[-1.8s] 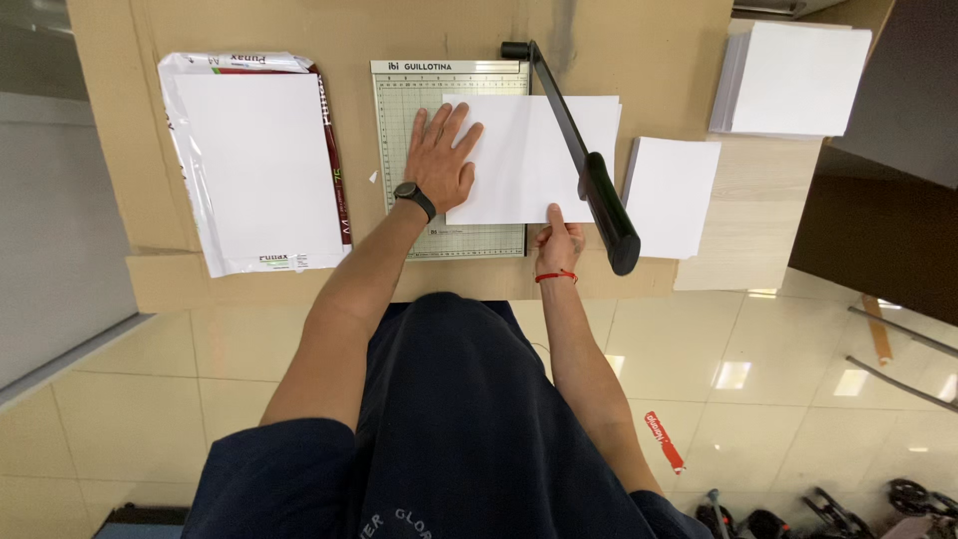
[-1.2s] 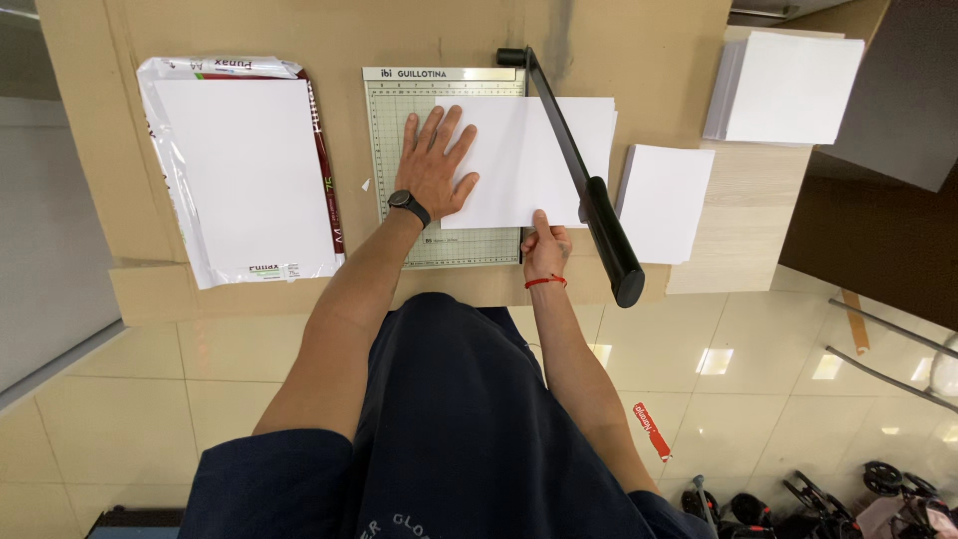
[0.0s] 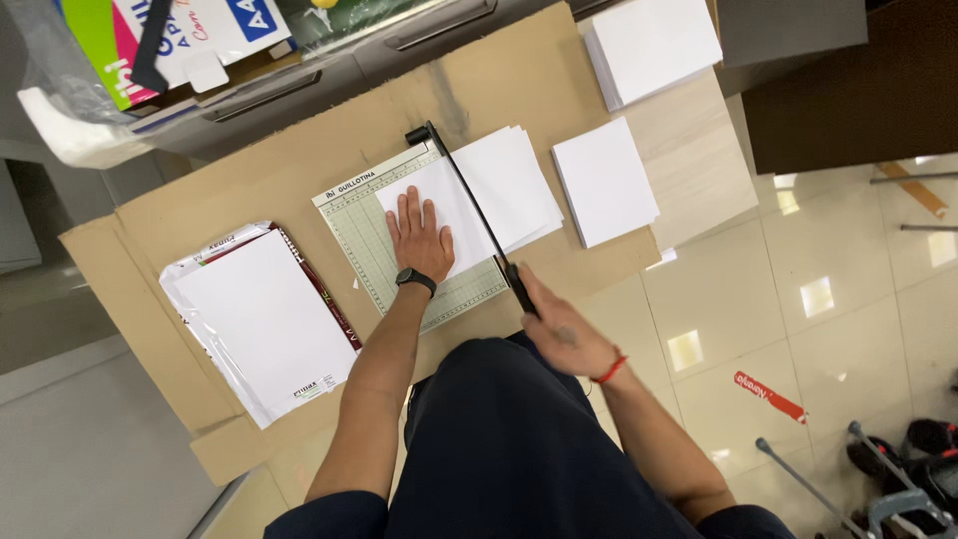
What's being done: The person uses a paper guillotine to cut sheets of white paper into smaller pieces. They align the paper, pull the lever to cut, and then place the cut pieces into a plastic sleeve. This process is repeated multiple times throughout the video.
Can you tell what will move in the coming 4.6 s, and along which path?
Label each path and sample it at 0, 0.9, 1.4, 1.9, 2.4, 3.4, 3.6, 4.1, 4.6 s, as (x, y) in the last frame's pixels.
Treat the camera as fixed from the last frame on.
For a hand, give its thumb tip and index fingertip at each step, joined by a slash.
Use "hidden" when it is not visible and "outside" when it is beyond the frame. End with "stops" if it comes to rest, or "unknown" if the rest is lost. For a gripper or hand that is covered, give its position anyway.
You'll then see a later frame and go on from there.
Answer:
black guillotine lever: (489, 232) (513, 218) (481, 196) stops
white paper sheets: (461, 207) (470, 216) (457, 219) (502, 193) stops
white paper sheets: (266, 319) (266, 319) (266, 319) (266, 319) (266, 319) (243, 328) (237, 331) (255, 328) (366, 292)
left hand: (448, 226)/(429, 198) (469, 234)/(449, 197) (477, 230)/(458, 193) (447, 297)/(422, 273) (403, 357)/(385, 341) (305, 390)/(296, 386) (284, 389)/(289, 383) (297, 375)/(302, 370) (336, 351)/(332, 349)
right hand: (528, 314)/(520, 263) (570, 374)/(511, 297) (495, 235)/(493, 237) (551, 207)/(558, 197) (365, 352)/(372, 345) (314, 378)/(292, 363) (316, 381)/(292, 363) (312, 361)/(322, 339) (413, 298)/(421, 297)

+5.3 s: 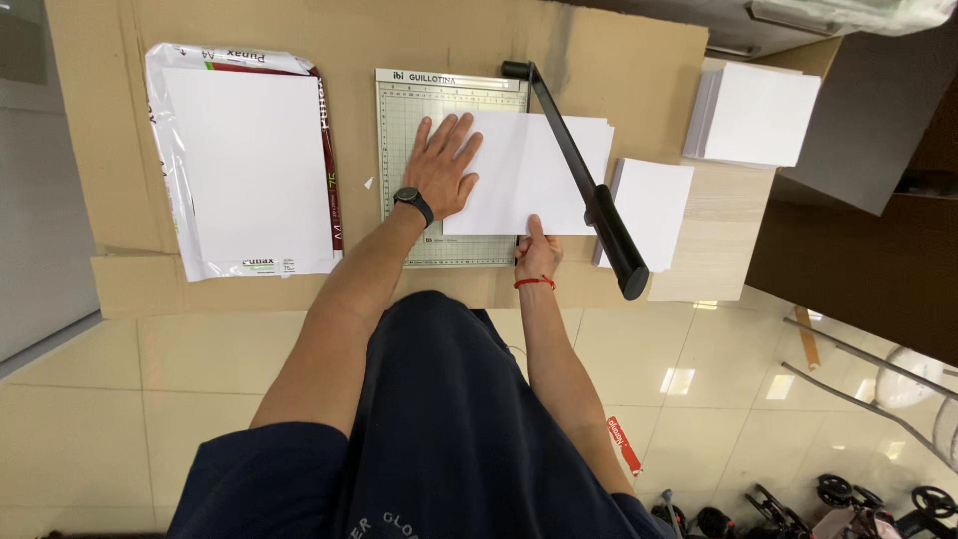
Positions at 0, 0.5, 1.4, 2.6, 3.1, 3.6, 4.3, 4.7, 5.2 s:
black guillotine lever: (587, 186) (587, 186) (587, 186) (587, 186) (534, 187) (519, 172) (616, 137) (562, 128) (562, 128)
white paper sheets: (524, 174) (527, 167) (530, 164) (520, 147) (522, 152) (524, 157) (521, 148) (504, 151) hidden
left hand: (478, 172)/(482, 134) (482, 167)/(484, 127) (489, 166)/(489, 122) (500, 163)/(506, 124) (496, 160)/(504, 121) (513, 176)/(517, 129) (514, 167)/(519, 121) (520, 171)/(527, 128) (544, 142)/(560, 88)
right hand: (533, 215)/(533, 225) (533, 210)/(536, 222) (533, 209)/(536, 220) (668, 213)/(650, 178) (521, 293)/(543, 259) (505, 292)/(503, 289) (565, 258)/(572, 188) (522, 184)/(525, 187) (576, 224)/(576, 237)

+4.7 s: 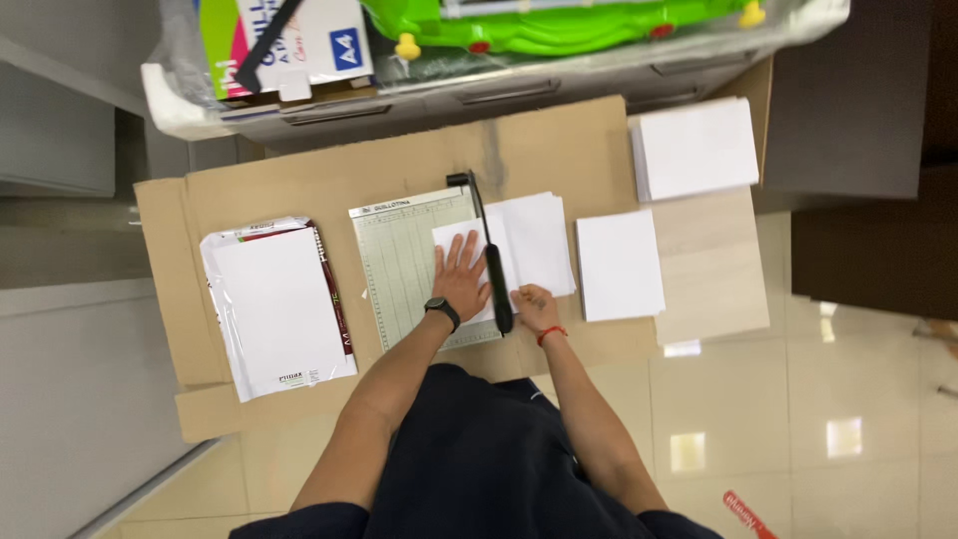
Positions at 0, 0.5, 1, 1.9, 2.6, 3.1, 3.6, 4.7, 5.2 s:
bundle of cut white half-sheets: (531, 250) (524, 264) (547, 348) (431, 307) (415, 294) (439, 315) (618, 278) (605, 277) (605, 277)
left hand: (494, 282)/(492, 245) (519, 249)/(520, 202) (539, 336)/(539, 300) (393, 319)/(388, 312) (377, 307)/(378, 297) (399, 318)/(400, 299) (449, 331)/(445, 320) (367, 393)/(372, 382) (303, 407)/(307, 398)
right hand: (509, 288)/(515, 289) (561, 316)/(568, 326) (557, 373)/(557, 372) (462, 313)/(457, 302) (438, 301)/(441, 288) (471, 328)/(474, 319) (621, 313)/(633, 308) (356, 389)/(372, 384) (319, 374)/(303, 353)

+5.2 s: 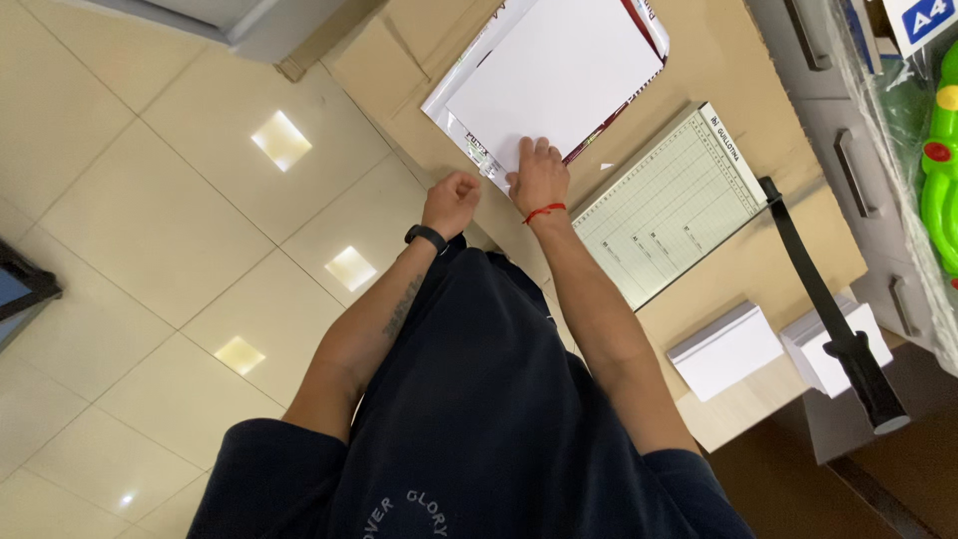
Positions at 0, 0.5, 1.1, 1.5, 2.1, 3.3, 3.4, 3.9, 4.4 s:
left hand: (476, 190)/(479, 184) (471, 157)/(467, 125) (463, 157)/(462, 142) (478, 150)/(480, 146) (478, 150)/(480, 145) (465, 152)/(459, 145) (468, 152)/(466, 138) (484, 139)/(482, 131) (483, 140)/(484, 131)
right hand: (510, 178)/(525, 148) (499, 173)/(517, 132) (499, 173)/(515, 134) (491, 159)/(514, 129) (491, 161)/(513, 128) (491, 156)/(517, 124) stops

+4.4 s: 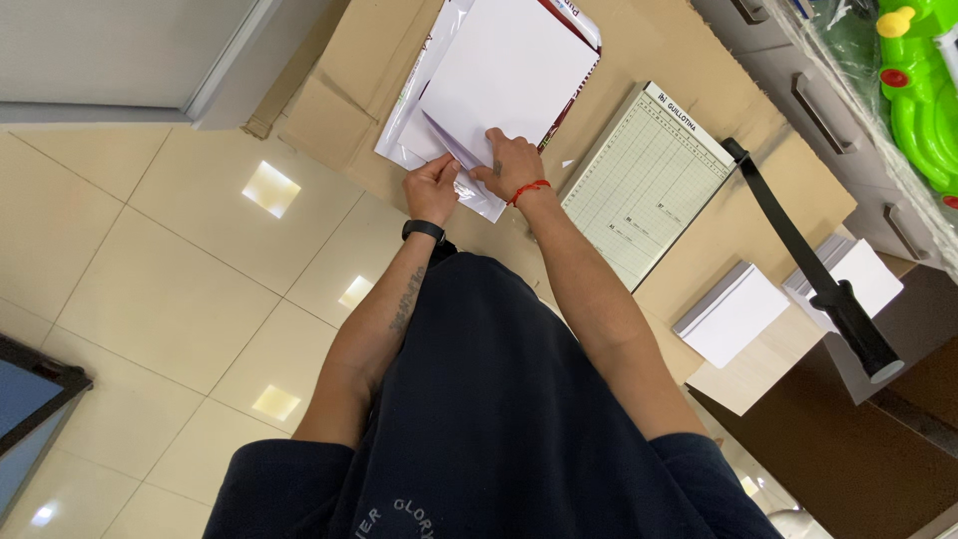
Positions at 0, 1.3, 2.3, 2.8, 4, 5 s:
black guillotine lever: (810, 266) (810, 266) (810, 266) (810, 266) (810, 266) (674, 248)
white paper sheets: (509, 81) (491, 99) (685, 247) (711, 243) (718, 235) (711, 241)
left hand: (455, 160)/(454, 152) (432, 154)/(429, 152) (669, 209)/(692, 188) (690, 230)/(713, 199) (697, 236)/(724, 207) (691, 250)/(719, 213)
right hand: (471, 174)/(488, 136) (511, 175)/(518, 173) (662, 288)/(657, 293) (692, 284)/(686, 297) (953, 411)/(908, 338) (611, 328)/(608, 332)

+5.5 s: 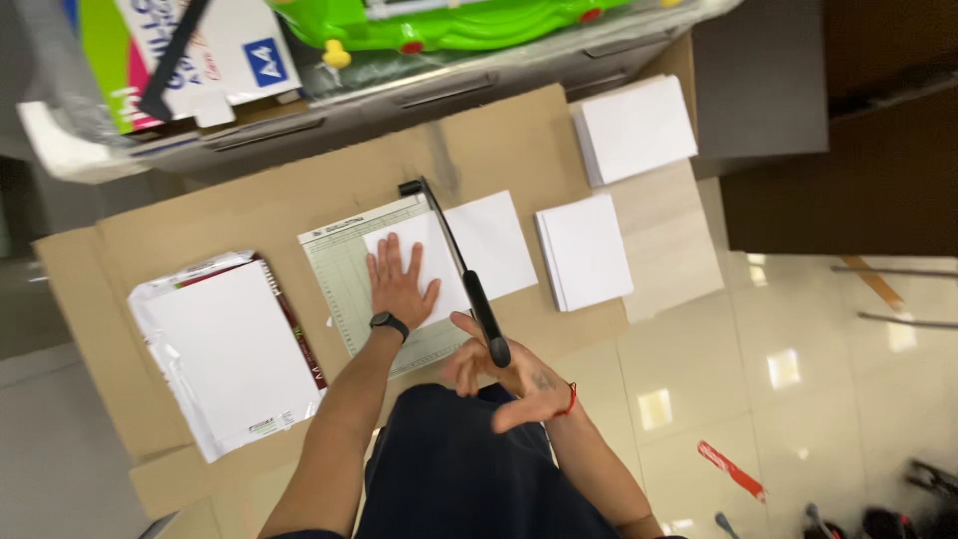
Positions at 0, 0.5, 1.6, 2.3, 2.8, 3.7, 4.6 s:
black guillotine lever: (465, 273) (446, 268) stops
white paper sheets: (448, 259) (440, 260) (468, 262) stops
left hand: (441, 279)/(420, 240) (449, 277)/(433, 240) (297, 451)/(275, 448) (269, 424)/(264, 418) (231, 444)/(231, 427) (256, 436)/(257, 420) (225, 441)/(235, 433)
right hand: (498, 432)/(454, 316) (467, 284)/(468, 284) (277, 426)/(269, 409) (281, 414)/(259, 395) (275, 421)/(240, 400) (280, 422)/(240, 397) (263, 425)/(237, 399)

